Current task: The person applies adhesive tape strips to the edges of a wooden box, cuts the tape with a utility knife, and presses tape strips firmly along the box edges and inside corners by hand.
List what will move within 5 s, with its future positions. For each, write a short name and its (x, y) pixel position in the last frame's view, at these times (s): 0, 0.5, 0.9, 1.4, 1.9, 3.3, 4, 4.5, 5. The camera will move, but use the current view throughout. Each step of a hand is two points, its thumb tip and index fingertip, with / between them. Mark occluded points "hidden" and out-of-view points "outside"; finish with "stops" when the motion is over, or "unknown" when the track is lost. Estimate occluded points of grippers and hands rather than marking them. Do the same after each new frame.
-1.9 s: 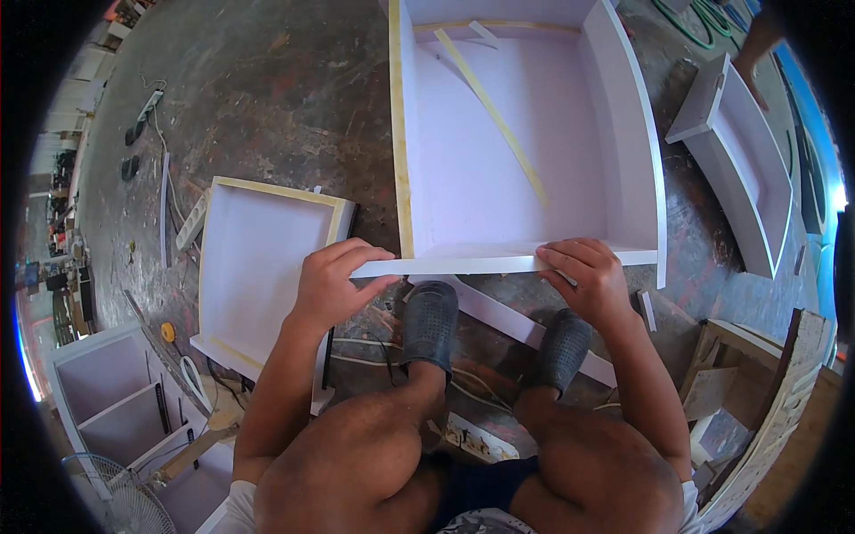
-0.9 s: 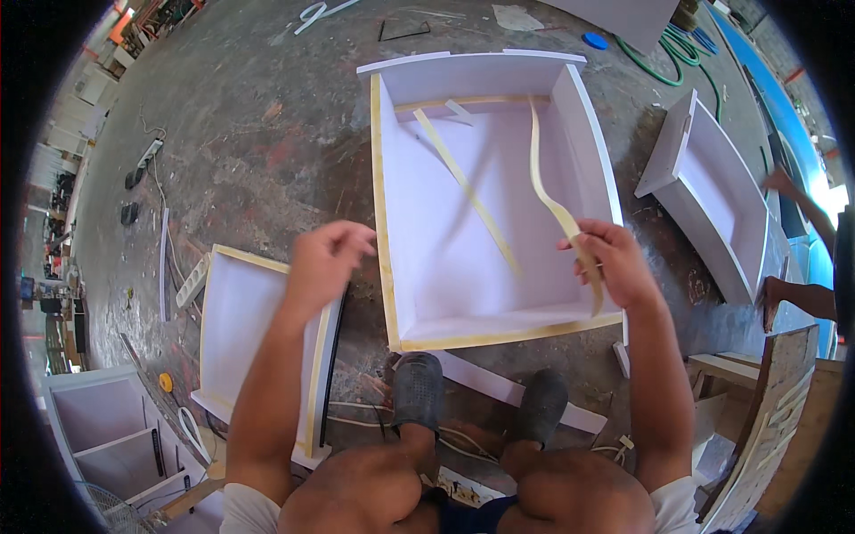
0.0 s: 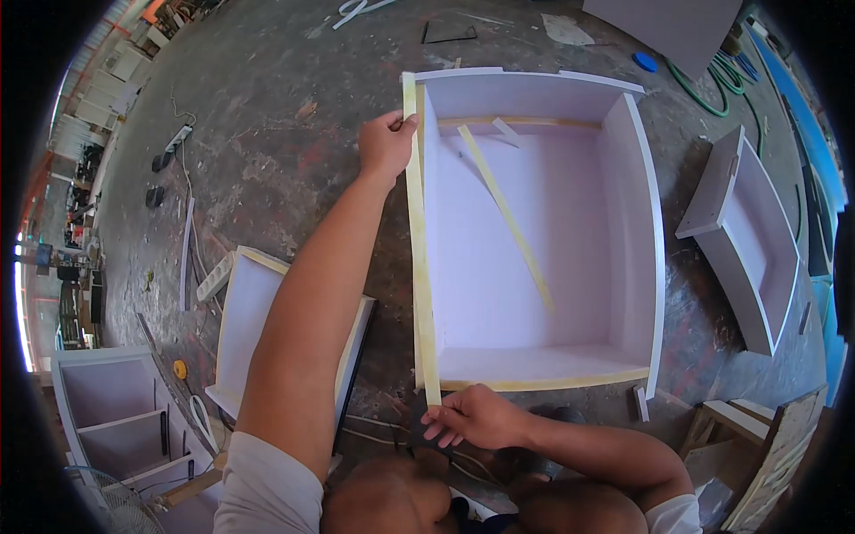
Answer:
longer adhesive edging strip: (418, 247) (433, 222) stops
shorter adhesive edging strip: (508, 214) (508, 214) (508, 214) (519, 213) (502, 392) (535, 482) (587, 390) (604, 362) (602, 360)
left hand: (416, 118)/(409, 117) (414, 107)/(382, 96) (414, 211)/(387, 167) (440, 267)/(424, 216) (366, 280)/(384, 268) (527, 476)/(556, 439) (585, 408)/(607, 383) (584, 379)/(597, 360) (585, 376)/(594, 357)
right hand: (431, 411)/(428, 424) (455, 379)/(472, 367) (495, 207)/(493, 197) (520, 206)/(511, 196) (585, 465)/(576, 467) (587, 480)/(578, 477) (626, 387)/(630, 376) (641, 370)/(648, 352) (643, 366)/(648, 351)

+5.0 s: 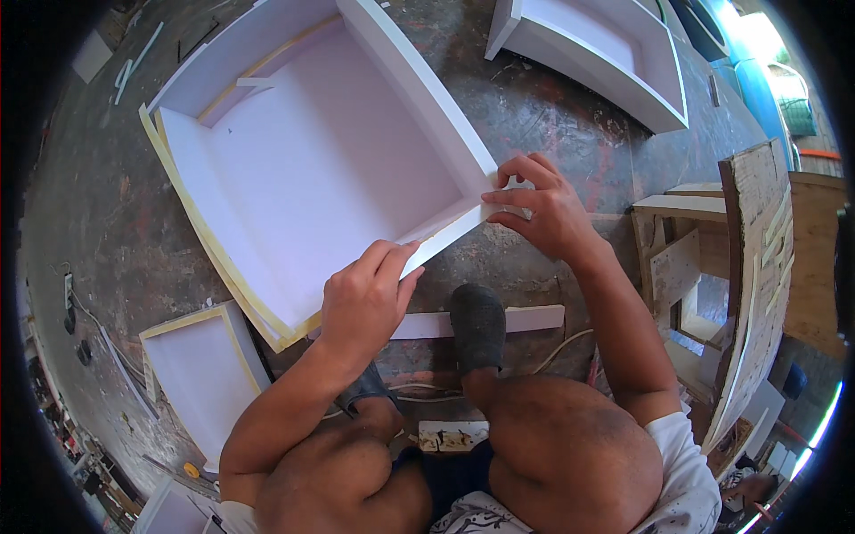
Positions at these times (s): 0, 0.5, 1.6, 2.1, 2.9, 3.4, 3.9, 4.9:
longer adhesive edging strip: (203, 231) (203, 231) (203, 231) (203, 231) (163, 212) (187, 183) stops
shorter adhesive edging strip: (438, 243) (427, 250) (364, 295) (350, 303) (353, 298) (353, 298) (353, 295) (360, 284)
left hand: (418, 274)/(412, 247) (409, 275)/(402, 256) (321, 342)/(320, 318) (297, 330)/(295, 319) (251, 291)/(243, 295) (311, 345)/(297, 331) (308, 339)/(298, 328) (405, 314)/(388, 265)
right hand: (498, 220)/(488, 201) (501, 220)/(492, 199) (404, 292)/(381, 261) (363, 304)/(347, 294) (365, 298)/(347, 292) (364, 299)/(349, 291) (364, 297)/(349, 290) (426, 307)/(403, 263)

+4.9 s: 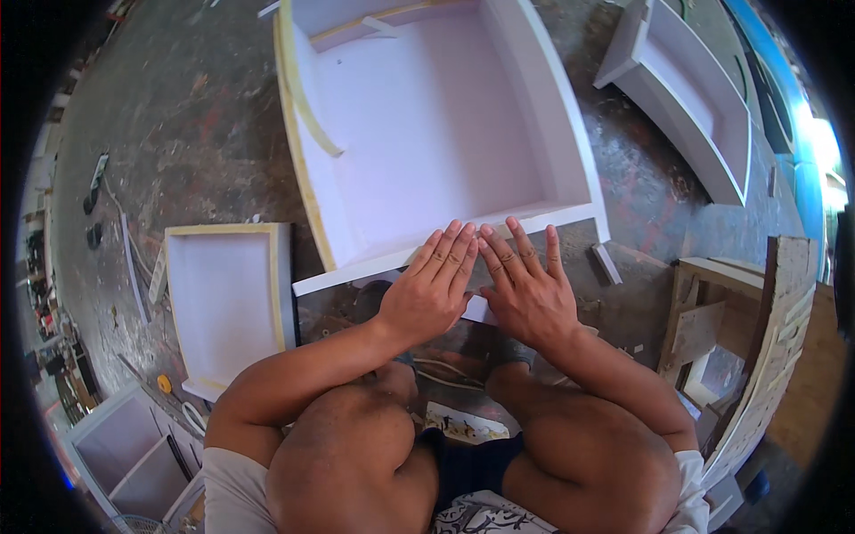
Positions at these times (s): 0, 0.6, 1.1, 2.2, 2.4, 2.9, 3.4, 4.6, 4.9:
shorter adhesive edging strip: (421, 252) (434, 238) (464, 239) stops
small laminated wood block: (607, 264) (613, 248) (617, 237) (599, 199) (559, 209) (432, 244) (384, 269) (544, 220) (579, 210)
left hand: (463, 293)/(468, 239) (551, 257)/(574, 212) (459, 201)/(468, 148) (341, 216)/(334, 226) (344, 215)/(343, 227) (346, 214)/(357, 216) (321, 226)/(315, 190) (642, 217)/(659, 175) (584, 153)/(572, 86)
right hand: (487, 291)/(483, 242) (573, 247)/(586, 211) (607, 254)/(618, 241) (597, 211)/(609, 171) (554, 230)/(565, 186) (440, 274)/(424, 224) (394, 294)/(380, 255) (579, 239)/(581, 232) (586, 227)/(593, 192)

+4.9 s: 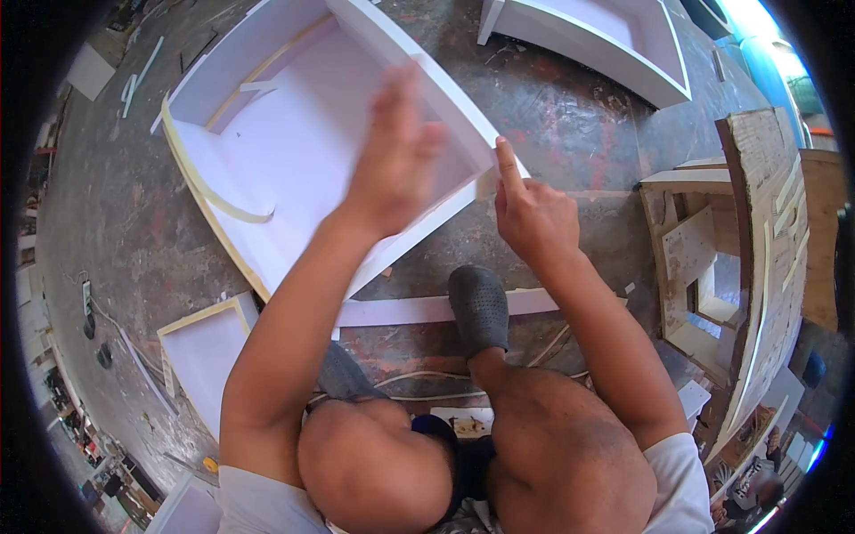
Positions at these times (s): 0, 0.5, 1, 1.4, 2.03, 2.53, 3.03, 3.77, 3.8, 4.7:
large white wooden drawer: (327, 144) (327, 144) (327, 144) (327, 144) (327, 144) (348, 94) (371, 75) (357, 99) stops
small laminated wood block: (494, 179) (401, 240) (320, 310) (499, 317) (647, 313) stops
red utility knife: hidden hidden hidden hidden hidden (624, 347) (624, 347) (492, 271) (492, 248) (492, 248)
left hand: (440, 129)/(410, 64) (193, 354)/(184, 319) (195, 371)/(185, 327) (270, 328)/(259, 295) (276, 292)/(278, 295) (323, 249)/(333, 245) (365, 232)/(376, 210) (345, 229)/(326, 199) (342, 228)/(324, 201) (340, 239)/(322, 219)
right hand: (507, 194)/(502, 155) (416, 259)/(393, 207) (348, 317)/(310, 279) (428, 254)/(397, 209) (603, 308)/(621, 293) (599, 343)/(609, 334) (598, 369)/(608, 366) (549, 277)/(550, 280) (543, 282)/(546, 284) (508, 180)/(509, 214)

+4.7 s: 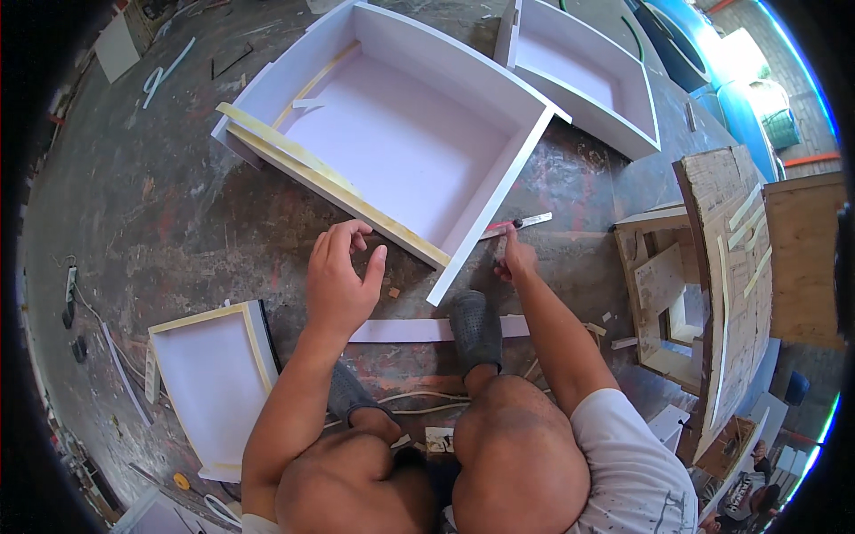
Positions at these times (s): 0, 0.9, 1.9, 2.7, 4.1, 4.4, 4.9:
large white wooden drawer: (387, 136) (387, 136) (387, 136) (387, 136) (392, 142) (401, 192) (399, 199)
longer adhesive edging strip: (285, 144) (285, 144) (285, 144) (285, 144) (285, 144) (448, 196) (360, 197)
red utility knife: (513, 224) (488, 262) (483, 274) (451, 254) (379, 167) stops
short edging offcut: hidden hidden (450, 285) (416, 312) stops
left hand: (378, 249)/(365, 230) (383, 260)/(377, 212) (447, 309)/(446, 315) (338, 204)/(339, 150) (360, 220)/(363, 205) (452, 307)/(439, 293) (355, 214)/(378, 204)
right hand: (503, 224)/(502, 255) (509, 275)/(516, 276) (497, 286)/(504, 276) (450, 226)/(446, 223) (561, 182)/(561, 175) (473, 209)/(471, 203) (433, 241)/(424, 236)

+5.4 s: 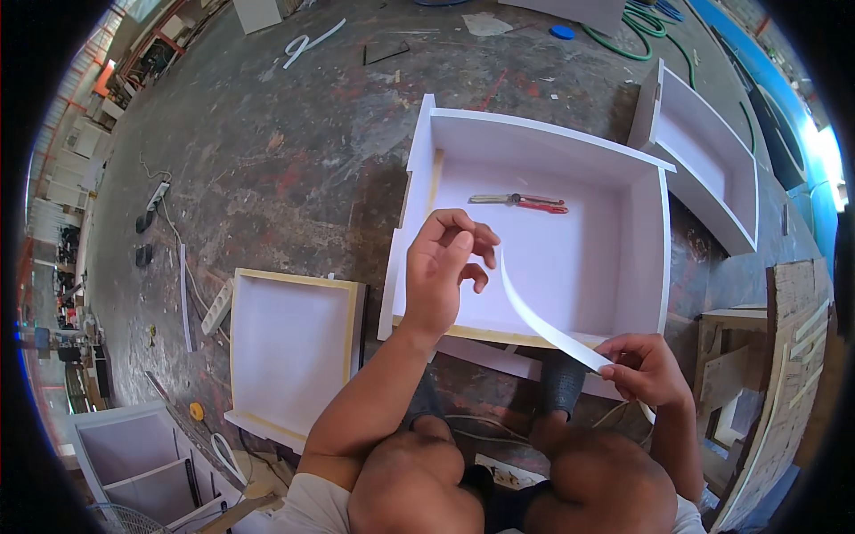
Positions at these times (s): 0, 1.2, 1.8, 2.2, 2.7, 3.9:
longer adhesive edging strip: (548, 331) (570, 327) (555, 300) (560, 290) (597, 328) (449, 333)
left hand: (469, 234)/(473, 231) (470, 312)/(469, 326) (431, 268)/(424, 276) (398, 262)/(396, 268) (390, 322)/(382, 315) (422, 337)/(419, 319)
right hand: (601, 373)/(596, 357) (665, 336)/(657, 347) (687, 336)/(687, 347) (702, 300)/(703, 294) (713, 304)/(712, 302) (478, 357)/(477, 331)

